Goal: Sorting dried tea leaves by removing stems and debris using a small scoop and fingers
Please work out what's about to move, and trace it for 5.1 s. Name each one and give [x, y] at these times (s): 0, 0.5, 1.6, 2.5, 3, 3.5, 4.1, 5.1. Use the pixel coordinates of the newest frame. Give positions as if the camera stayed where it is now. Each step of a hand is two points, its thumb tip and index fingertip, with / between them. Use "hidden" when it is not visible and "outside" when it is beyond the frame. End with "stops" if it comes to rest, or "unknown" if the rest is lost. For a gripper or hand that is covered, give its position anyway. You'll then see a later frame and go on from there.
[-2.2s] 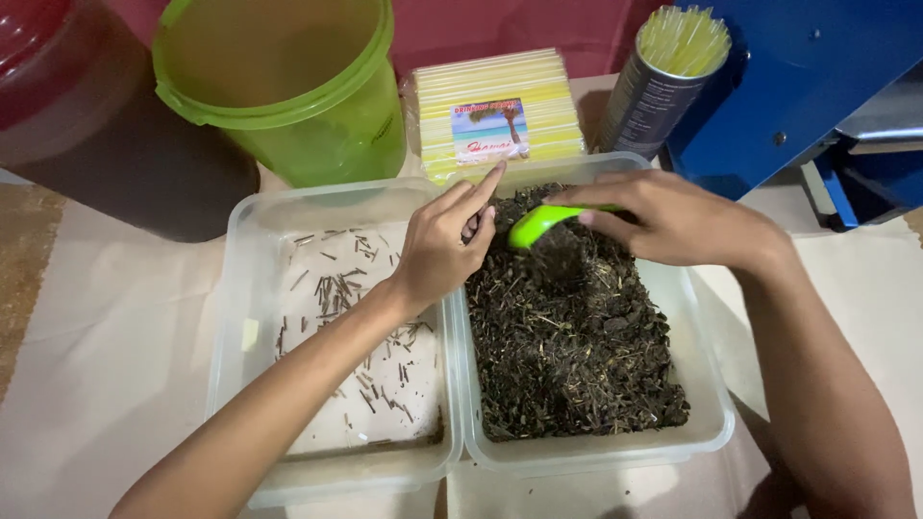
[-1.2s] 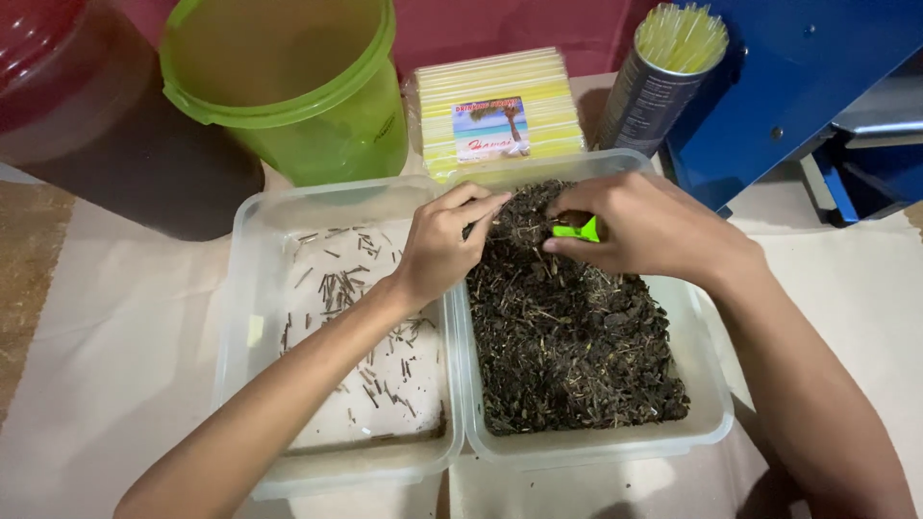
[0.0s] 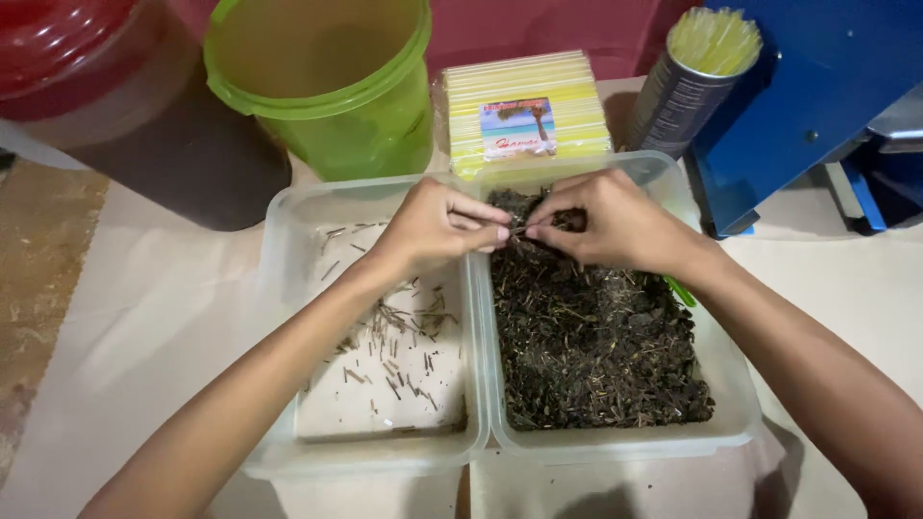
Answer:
small green plastic scoop: [678, 288] [678, 288] [653, 255] [654, 225] [614, 269] [578, 329] [569, 263] [582, 267]
short brown tea stem: [518, 231] [440, 258] hidden hidden hidden hidden hidden hidden
pale tan tea stem: hidden hidden hidden hidden [546, 205] [554, 191] [568, 198] [569, 194]
left hand: [502, 240]/[507, 219] [427, 268]/[441, 265] [576, 266]/[560, 244] [558, 202]/[537, 225] [542, 194]/[542, 198] [543, 204]/[553, 189] [553, 204]/[557, 197] [553, 193]/[560, 196]
right hand: [537, 237]/[528, 232] [456, 265]/[447, 261] [644, 288]/[647, 258] [689, 220]/[679, 235] [637, 289]/[627, 279] [600, 335]/[587, 334] [590, 280]/[583, 266] [598, 282]/[596, 282]

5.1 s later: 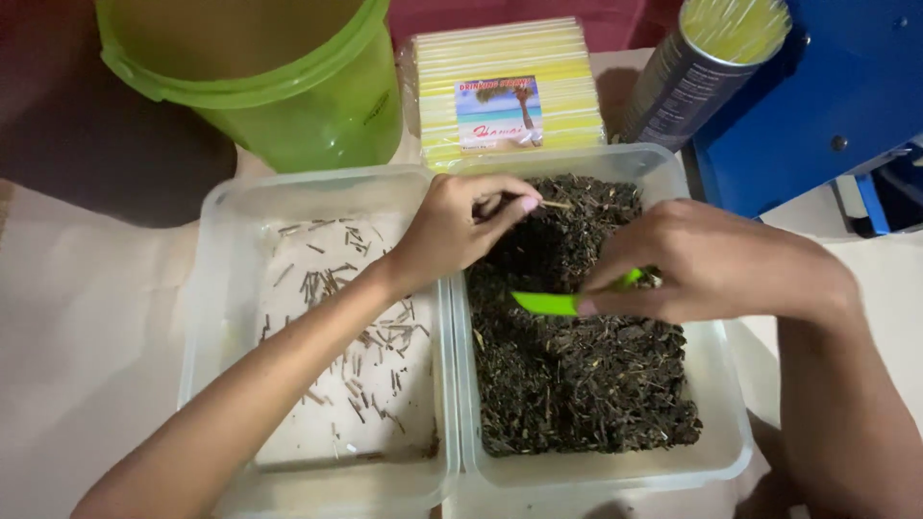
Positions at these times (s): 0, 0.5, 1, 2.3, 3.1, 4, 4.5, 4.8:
small green plastic scoop: [565, 303] [581, 338] [571, 277] [585, 265] [653, 193] [657, 259] [580, 282] [629, 192]
pale tan tea stem: [552, 205] [543, 217] [556, 197] [554, 193] hidden [551, 192] [552, 193] [548, 184]
left hand: [533, 206]/[542, 204] [542, 205]/[526, 223] [541, 211]/[535, 214] [536, 202]/[530, 207] [534, 202]/[521, 212] [535, 206]/[525, 214] [534, 205]/[523, 212] [529, 198]/[517, 216]
right hand: [583, 315]/[581, 309] [602, 348]/[593, 338] [584, 301]/[576, 292] [588, 284]/[599, 279] [692, 201]/[666, 174] [654, 256]/[677, 256] [569, 265]/[587, 283] [643, 190]/[657, 180]

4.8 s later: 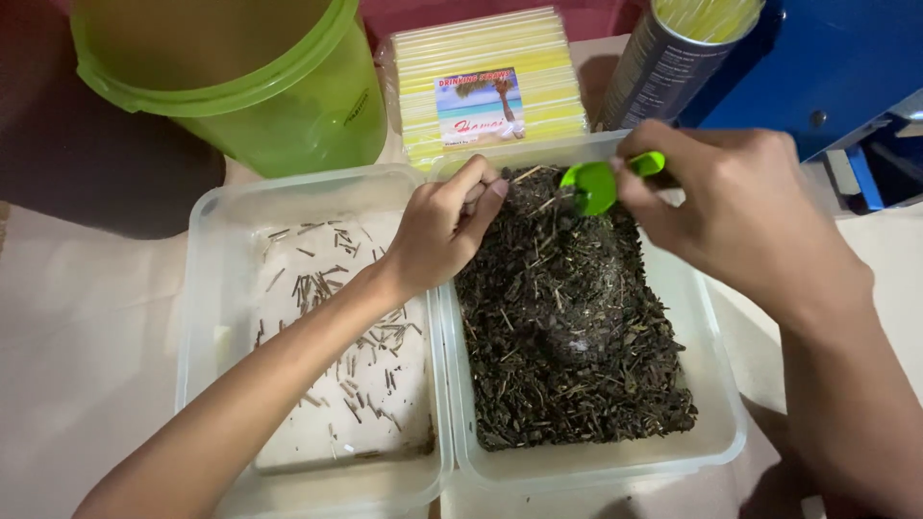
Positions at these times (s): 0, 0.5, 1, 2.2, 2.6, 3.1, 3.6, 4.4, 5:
small green plastic scoop: [606, 179] [590, 245] [556, 181] [590, 177] [566, 216] [629, 180] [572, 203] [629, 193] [633, 164]
right hand: [620, 175]/[633, 165] [575, 251]/[587, 254] [573, 213]/[564, 198] [610, 175]/[610, 175] [580, 221]/[575, 210] [639, 165]/[661, 170] [583, 206]/[577, 201] [637, 175]/[653, 132] [597, 216]/[590, 197]

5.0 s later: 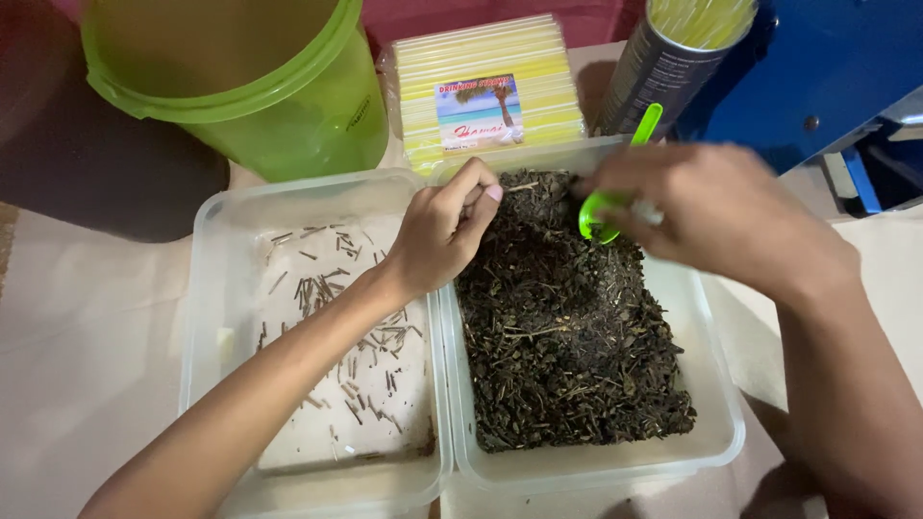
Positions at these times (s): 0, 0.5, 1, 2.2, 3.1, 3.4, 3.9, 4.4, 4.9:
pale tan tea stem: [521, 187] [519, 187] [526, 186] [537, 201] [529, 210] [529, 209] [531, 212] [539, 209] [530, 212]
dark brown tea stem: hidden hidden hidden [569, 191] [535, 210] [533, 211] [534, 212] [542, 206] [536, 212]
left hand: [496, 193]/[492, 208] [500, 191]/[491, 208] [509, 198]/[498, 210] [516, 214]/[517, 203] [520, 218]/[516, 209] [517, 218]/[518, 208] [521, 222]/[521, 208] [523, 222]/[523, 213] [523, 219]/[515, 214]
right hand: [595, 219]/[588, 201] [561, 247]/[544, 241] [561, 240]/[553, 222] [599, 201]/[595, 197] [560, 216]/[536, 208] [558, 215]/[538, 208] [558, 217]/[538, 207] [564, 220]/[543, 191] [542, 225]/[530, 205]

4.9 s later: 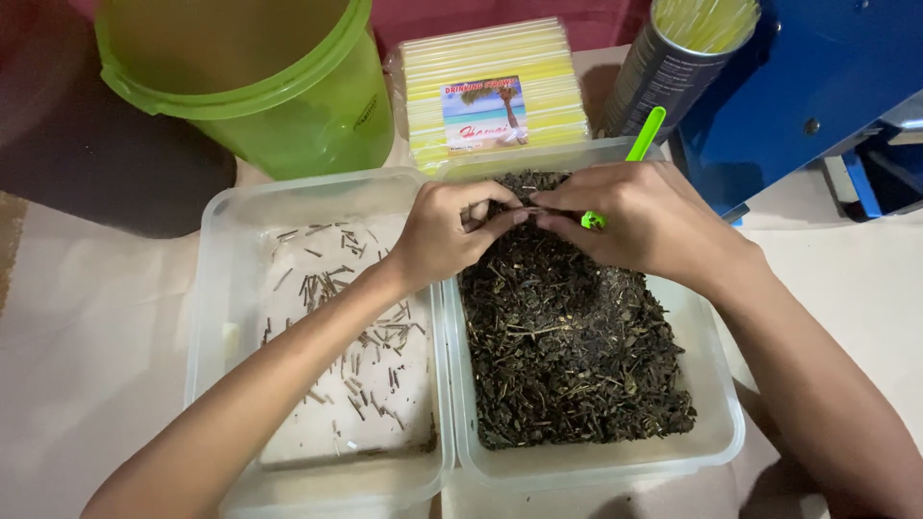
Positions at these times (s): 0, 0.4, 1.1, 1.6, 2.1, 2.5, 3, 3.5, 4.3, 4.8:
small green plastic scoop: [636, 154] [636, 154] [636, 154] [636, 154] [636, 154] [615, 195] [607, 187] [600, 202] [639, 273] [630, 277]
dark brown tea stem: [539, 211] [530, 223] [481, 231] [395, 259] hidden hidden hidden hidden hidden hidden
left hand: [527, 217]/[519, 212] [515, 233]/[519, 226] [468, 236]/[475, 219] [363, 262]/[375, 256] [411, 259]/[420, 254] [499, 253]/[508, 232] [536, 217]/[533, 222] [534, 220]/[522, 226] [521, 271]/[523, 269] [515, 261]/[543, 256]
right hand: [546, 223]/[534, 203] [549, 231]/[549, 237] [496, 244]/[493, 240] [416, 265]/[399, 262] [430, 251]/[411, 242] [594, 178]/[619, 164] [613, 174]/[593, 156] [590, 217]/[574, 202] [628, 276]/[641, 272] [625, 287]/[632, 281]

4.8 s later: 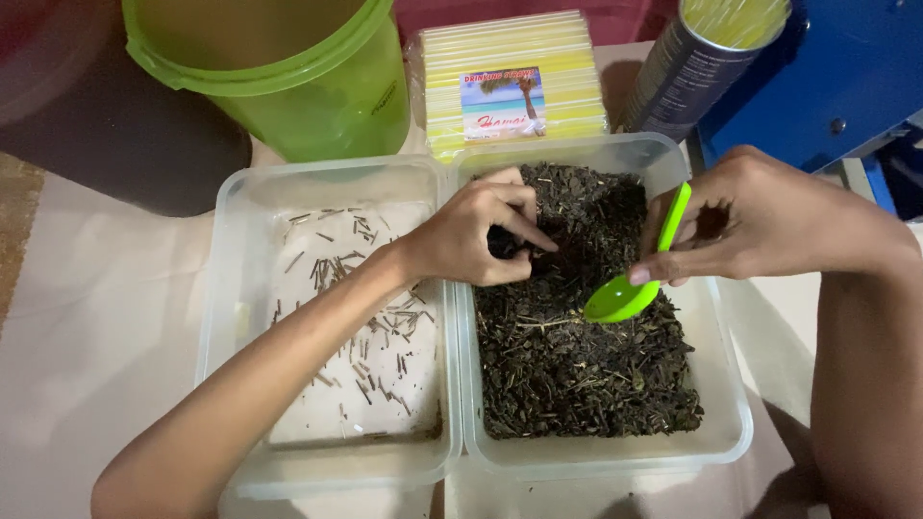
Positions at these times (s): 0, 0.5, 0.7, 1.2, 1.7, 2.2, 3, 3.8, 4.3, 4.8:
small green plastic scoop: [643, 277] [602, 290] [559, 272] [617, 219] [640, 173] [643, 181] [618, 207] [589, 175] [544, 167] [540, 176]
left hand: [530, 255]/[559, 251] [552, 233]/[545, 230] [546, 204]/[547, 210] [534, 184]/[547, 181] [545, 196]/[537, 197] [545, 200]/[551, 196] [527, 167]/[513, 186] [522, 161]/[506, 177] [522, 163]/[514, 175] [521, 163]/[517, 174]
right hand: [641, 285]/[648, 280] [597, 301]/[606, 294] [549, 271]/[535, 260] [591, 209]/[629, 223] [653, 167]/[649, 155] [647, 190]/[640, 177] [598, 230]/[590, 211] [618, 180]/[622, 163] [577, 199]/[542, 154] [603, 206]/[560, 177]

